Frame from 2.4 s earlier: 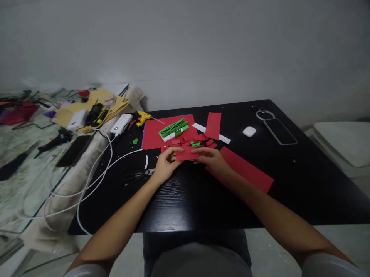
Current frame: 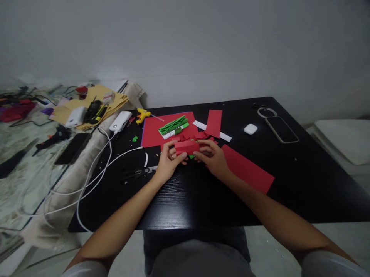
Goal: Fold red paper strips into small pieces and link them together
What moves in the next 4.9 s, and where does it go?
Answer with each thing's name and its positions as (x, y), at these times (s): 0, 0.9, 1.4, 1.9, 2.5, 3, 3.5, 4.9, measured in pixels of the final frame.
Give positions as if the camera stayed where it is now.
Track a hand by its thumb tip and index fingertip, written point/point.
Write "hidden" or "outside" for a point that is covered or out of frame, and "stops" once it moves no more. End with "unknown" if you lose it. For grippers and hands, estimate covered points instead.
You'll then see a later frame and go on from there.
red paper strip: (187, 147) (187, 152) (190, 154) stops
left hand: (187, 154)/(178, 144) (189, 156)/(186, 151) (189, 157)/(183, 150) (191, 157)/(185, 159) (190, 156)/(185, 162) (190, 156)/(185, 162) (186, 151)/(184, 159) (184, 153)/(181, 158)
right hand: (194, 153)/(198, 145) (191, 157)/(193, 156) (188, 165)/(187, 162) (186, 168)/(185, 166) (189, 159)/(189, 164) (188, 165)/(187, 163) (186, 167)/(187, 165) (187, 166)/(187, 158)

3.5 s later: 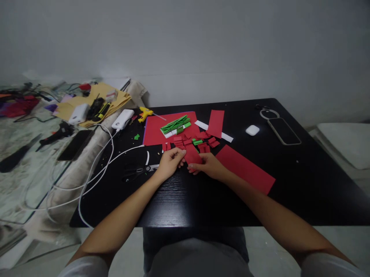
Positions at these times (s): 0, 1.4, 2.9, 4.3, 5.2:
left hand: (187, 151)/(185, 158) (186, 152)/(183, 158) (185, 152)/(178, 148) (185, 153)/(187, 154) (191, 156)/(190, 157)
right hand: (188, 166)/(188, 164) (188, 165)/(188, 157) (192, 157)/(194, 154) (194, 155)/(195, 152) (194, 154)/(198, 151)

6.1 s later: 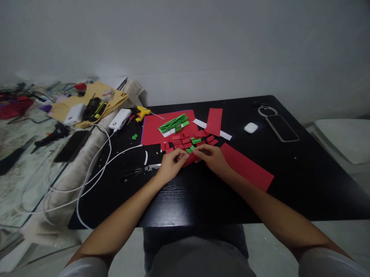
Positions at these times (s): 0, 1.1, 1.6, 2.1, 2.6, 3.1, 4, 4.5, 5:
left hand: (189, 156)/(189, 157) (187, 151)/(184, 153) (188, 153)/(187, 154) (187, 154)/(186, 152) (188, 155)/(186, 151) (187, 155)/(187, 148) (189, 159)/(189, 150) (189, 157)/(187, 153) (188, 156)/(186, 151)
right hand: (193, 152)/(194, 152) (198, 146)/(198, 147) (193, 152)/(193, 150) (192, 154)/(192, 149) (196, 151)/(194, 150) (196, 156)/(193, 149) stops

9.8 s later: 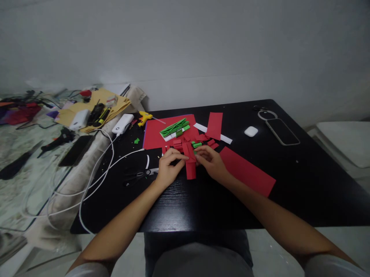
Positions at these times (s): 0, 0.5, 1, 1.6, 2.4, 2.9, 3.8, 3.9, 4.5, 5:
left hand: (185, 159)/(189, 158) (184, 156)/(186, 152) (190, 158)/(188, 159) (193, 160)/(188, 163) (186, 158)/(188, 159) (187, 159)/(187, 153) (191, 161)/(190, 158) (191, 161)/(190, 158) (189, 159)/(190, 157) (189, 158)/(189, 157)
right hand: (195, 156)/(194, 153) (191, 161)/(192, 160) (192, 158)/(192, 156) (192, 158)/(193, 161) (195, 158)/(192, 156) stops

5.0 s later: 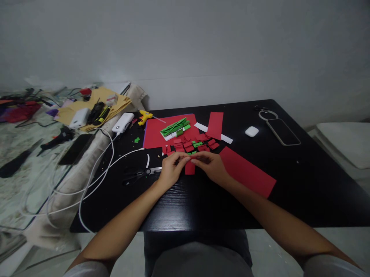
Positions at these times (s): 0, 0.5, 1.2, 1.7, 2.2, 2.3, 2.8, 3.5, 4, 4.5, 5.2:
red paper strip: (190, 167) (190, 168) (196, 162) (191, 159) (190, 158) (190, 158) (191, 158) (190, 159) stops
left hand: (189, 158)/(190, 157) (190, 160)/(190, 159) (190, 159)/(190, 159) (187, 155)/(185, 159) (186, 153)/(185, 159) (186, 153)/(185, 159) (189, 157)/(188, 152) (191, 166)/(189, 153) (191, 166)/(189, 153) (186, 155)/(185, 160) (188, 156)/(187, 159)

